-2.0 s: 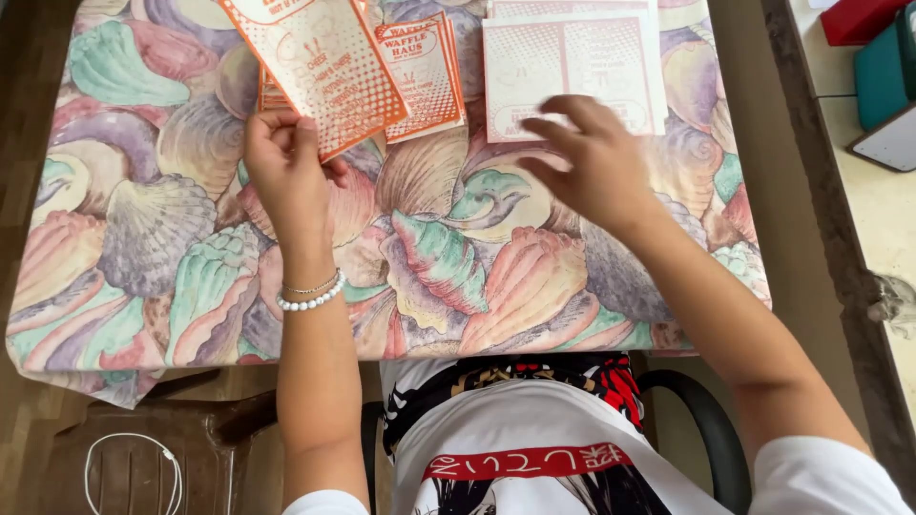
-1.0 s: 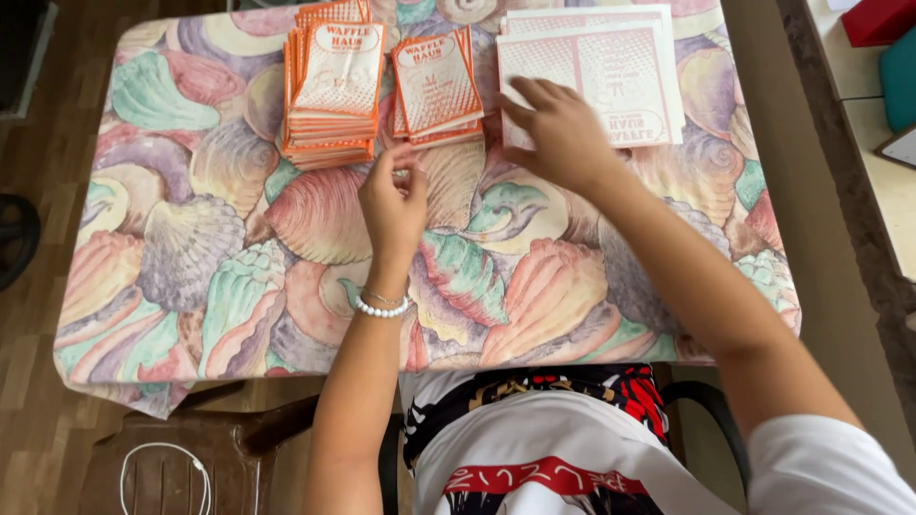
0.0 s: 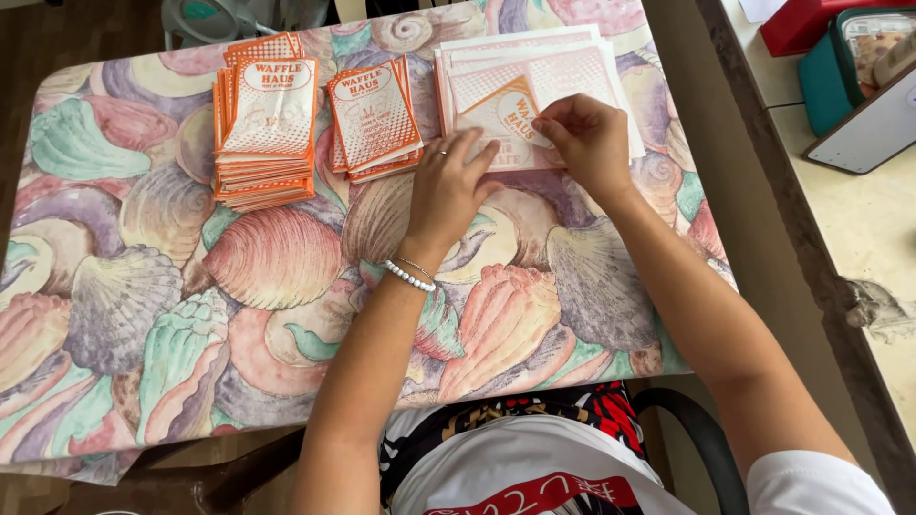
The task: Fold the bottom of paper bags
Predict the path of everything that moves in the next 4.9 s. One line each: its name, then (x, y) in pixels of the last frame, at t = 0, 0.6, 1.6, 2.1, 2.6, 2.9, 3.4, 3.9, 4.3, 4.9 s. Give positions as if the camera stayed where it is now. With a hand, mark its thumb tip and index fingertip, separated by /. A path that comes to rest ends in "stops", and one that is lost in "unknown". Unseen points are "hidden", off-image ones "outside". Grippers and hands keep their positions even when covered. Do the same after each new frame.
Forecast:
unfolded Waffle Haus paper bag sheets: (524, 112) (520, 122) (516, 132) (528, 106) (533, 249) (526, 317) (515, 309) (513, 279) (518, 273) (520, 277)
left hand: (504, 184)/(496, 145) (498, 162)/(474, 136) (482, 165)/(477, 163) (509, 190)/(501, 168) (419, 224)/(478, 235) (483, 286)/(473, 272) (442, 310)/(448, 297) (422, 285)/(429, 294) (420, 291)/(415, 275) (421, 290)/(427, 274)
right hand: (537, 126)/(541, 119) (523, 158)/(527, 149) (521, 172)/(529, 167) (573, 129)/(566, 133) (585, 304)/(577, 297) (510, 410)/(513, 391) (583, 306)/(597, 239) (577, 273)/(595, 239) (587, 273)/(600, 245) (579, 284)/(609, 240)

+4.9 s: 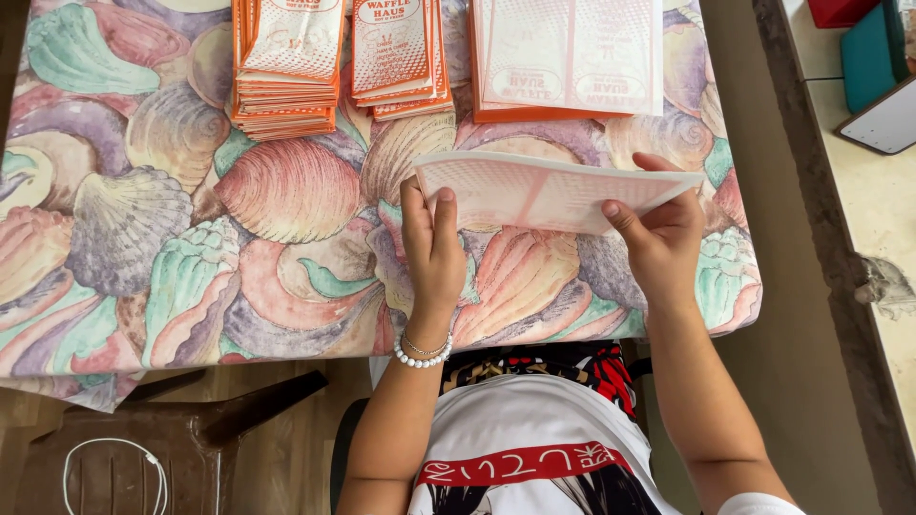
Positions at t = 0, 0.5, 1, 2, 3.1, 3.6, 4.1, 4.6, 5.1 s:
unfolded Waffle Haus paper bag sheets: (544, 195) (550, 189) (553, 190) (556, 182) (550, 196) (556, 255) (559, 255) (565, 251) (557, 249)
left hand: (442, 198)/(448, 185) (445, 198)/(454, 188) (444, 202)/(454, 189) (449, 195)/(460, 184) (463, 209)/(475, 221) (476, 185)/(487, 160) (466, 195)/(478, 185) stops
right hand: (605, 201)/(640, 158) (606, 201)/(644, 159) (612, 197)/(648, 158) (606, 196)/(636, 166) (585, 153)/(592, 154) (564, 183)/(561, 176) (553, 186)/(553, 177) (537, 175)/(532, 174) (530, 184)/(527, 184)

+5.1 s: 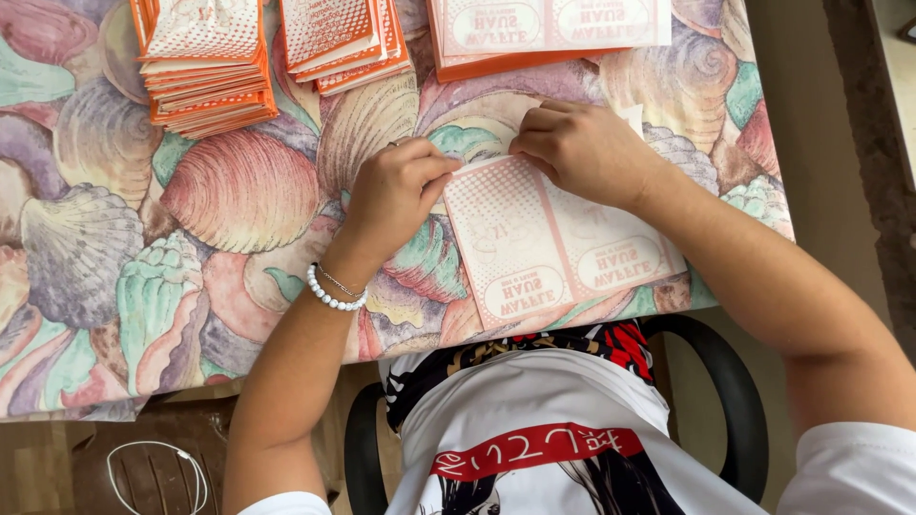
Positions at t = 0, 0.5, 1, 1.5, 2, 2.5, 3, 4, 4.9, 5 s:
left hand: (448, 174)/(460, 163) (447, 181)/(460, 184) (452, 183)/(461, 186) (435, 187)/(442, 193) (470, 210)/(493, 154) (480, 218)/(495, 164) (482, 196)/(500, 161) (530, 171)/(552, 128) (546, 163)/(565, 123) (548, 165)/(567, 122)
right hand: (517, 153)/(515, 152) (517, 166)/(535, 175) (513, 172)/(528, 175) (511, 172)/(522, 173) (518, 170)/(525, 172) (550, 153)/(564, 162) (573, 146)/(579, 144) (593, 129)/(599, 132) (601, 130)/(579, 121) (589, 133)/(598, 127)

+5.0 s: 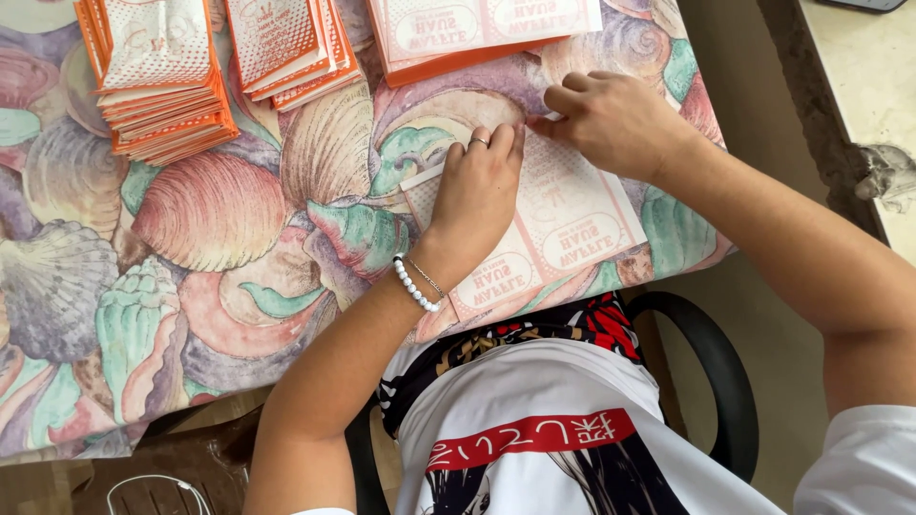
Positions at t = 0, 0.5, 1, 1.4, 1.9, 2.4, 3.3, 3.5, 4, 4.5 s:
unfolded Waffle Haus paper bag sheets: (521, 215) (528, 214) (536, 224) (523, 170) (517, 201) (501, 216) (446, 266) (455, 292) (517, 295) (497, 240)
left hand: (507, 166)/(520, 123) (500, 163)/(525, 128) (536, 159)/(518, 145) (452, 200)/(443, 200) (424, 251)/(446, 257) (410, 257)/(413, 293) (392, 276)/(427, 276) (404, 294)/(425, 328) (397, 273)/(433, 267) (405, 220)/(396, 192)
right hand: (543, 132)/(552, 125) (631, 99)/(589, 100) (694, 142)/(719, 81) (615, 206)/(658, 56) (554, 191)/(597, 96) (581, 226)/(685, 84) (390, 256)/(412, 237) (402, 284)/(389, 244) (400, 207)/(398, 205) (409, 174)/(409, 163)

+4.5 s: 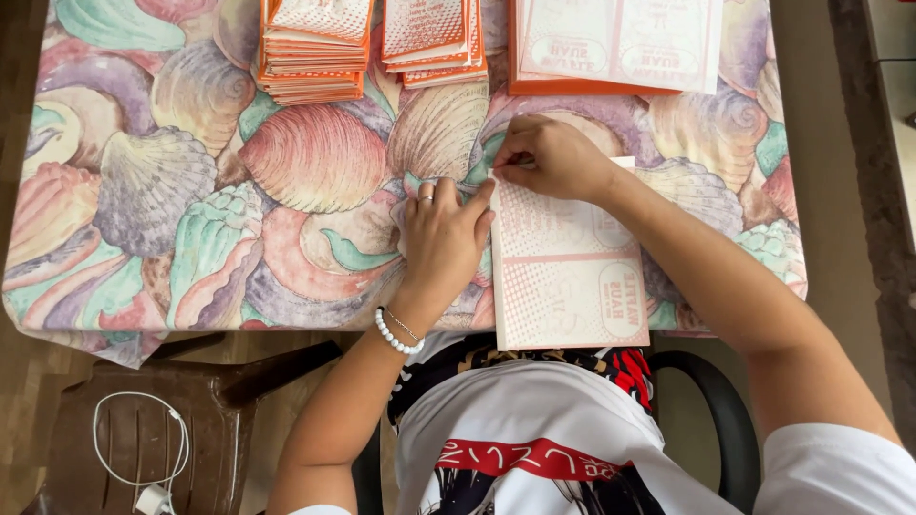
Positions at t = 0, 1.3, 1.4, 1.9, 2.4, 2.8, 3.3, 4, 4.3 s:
left hand: (491, 215)/(491, 187) (481, 205)/(485, 178) (488, 210)/(493, 184) (490, 214)/(484, 204) (502, 204)/(523, 178) (503, 208)/(522, 170) (507, 205)/(528, 172) (531, 196)/(543, 179) (532, 200)/(553, 171)
right hand: (501, 176)/(504, 166) (508, 189)/(504, 185) (509, 190)/(505, 188) (533, 182)/(541, 187) (527, 186)/(537, 190) (570, 178)/(579, 183) (567, 180)/(573, 187) (590, 179)/(604, 193) (588, 179)/(599, 190)

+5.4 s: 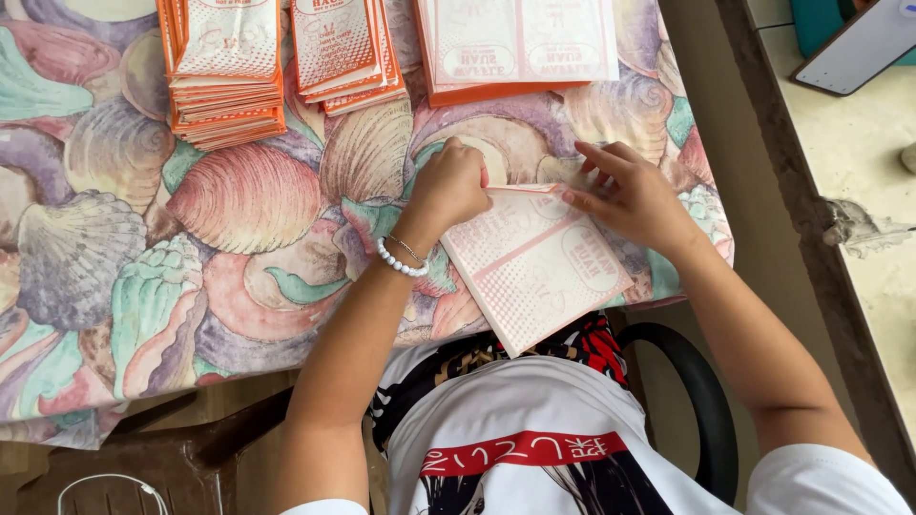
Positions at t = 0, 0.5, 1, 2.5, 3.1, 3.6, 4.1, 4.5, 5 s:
unfolded Waffle Haus paper bag sheets: (534, 260) (531, 141) (520, 75) (542, 171) (536, 156) (509, 164) (487, 192) (488, 221) (507, 231)
left hand: (485, 199)/(480, 188) (461, 101)/(393, 43) (444, 105)/(459, 114) (476, 169)/(478, 130) (474, 164)/(467, 101) (469, 156)/(457, 116) (458, 155)/(449, 100) (475, 183)/(463, 143) (464, 187)/(452, 147)
right hand: (567, 200)/(578, 144) (571, 113)/(573, 103) (550, 78)/(562, 37) (536, 153)/(511, 97) (505, 132)/(509, 99) (523, 154)/(540, 138) (532, 198)/(549, 191) (548, 203)/(553, 189) (563, 189)/(558, 147)

